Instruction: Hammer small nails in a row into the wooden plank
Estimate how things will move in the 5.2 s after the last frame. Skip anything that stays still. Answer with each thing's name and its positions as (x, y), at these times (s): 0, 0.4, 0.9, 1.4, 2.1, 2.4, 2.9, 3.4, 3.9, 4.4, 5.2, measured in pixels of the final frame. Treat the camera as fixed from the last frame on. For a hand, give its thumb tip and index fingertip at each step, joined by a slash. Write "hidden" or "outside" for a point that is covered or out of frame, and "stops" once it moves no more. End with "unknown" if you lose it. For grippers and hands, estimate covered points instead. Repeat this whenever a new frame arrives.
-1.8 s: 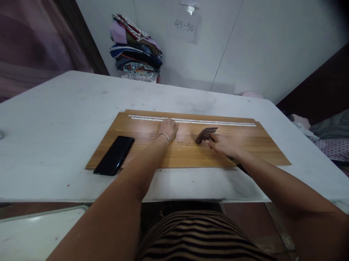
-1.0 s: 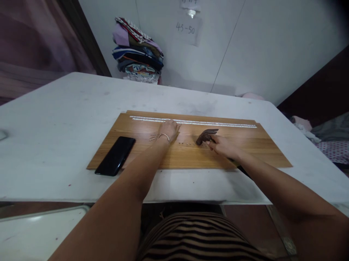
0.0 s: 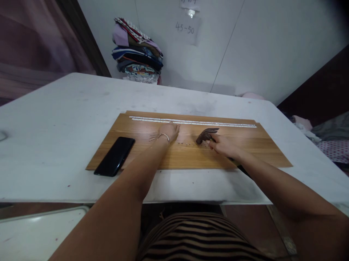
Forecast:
left hand: (179, 125)/(176, 130) (179, 126)/(176, 131) (179, 126)/(176, 130) (179, 126)/(176, 131) (181, 125)/(177, 130) (182, 125)/(176, 130) (182, 124)/(177, 129) (183, 124)/(177, 130) (177, 120)/(177, 126) (145, 115)/(156, 121) (163, 136)/(164, 139)

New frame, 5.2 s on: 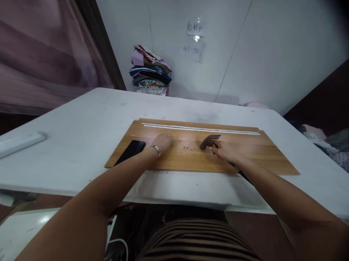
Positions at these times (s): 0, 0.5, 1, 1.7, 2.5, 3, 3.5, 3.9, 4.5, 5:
small nail: hidden hidden hidden hidden hidden hidden hidden (180, 147) (183, 148) (188, 150)
left hand: (170, 140)/(170, 143) (171, 142)/(171, 145) (172, 145)/(172, 147) (170, 146)/(171, 148) (170, 147)/(171, 149) (171, 147)/(171, 150) (174, 146)/(174, 149) (176, 149)/(177, 152) (179, 152)/(180, 154) (184, 153)/(186, 155)

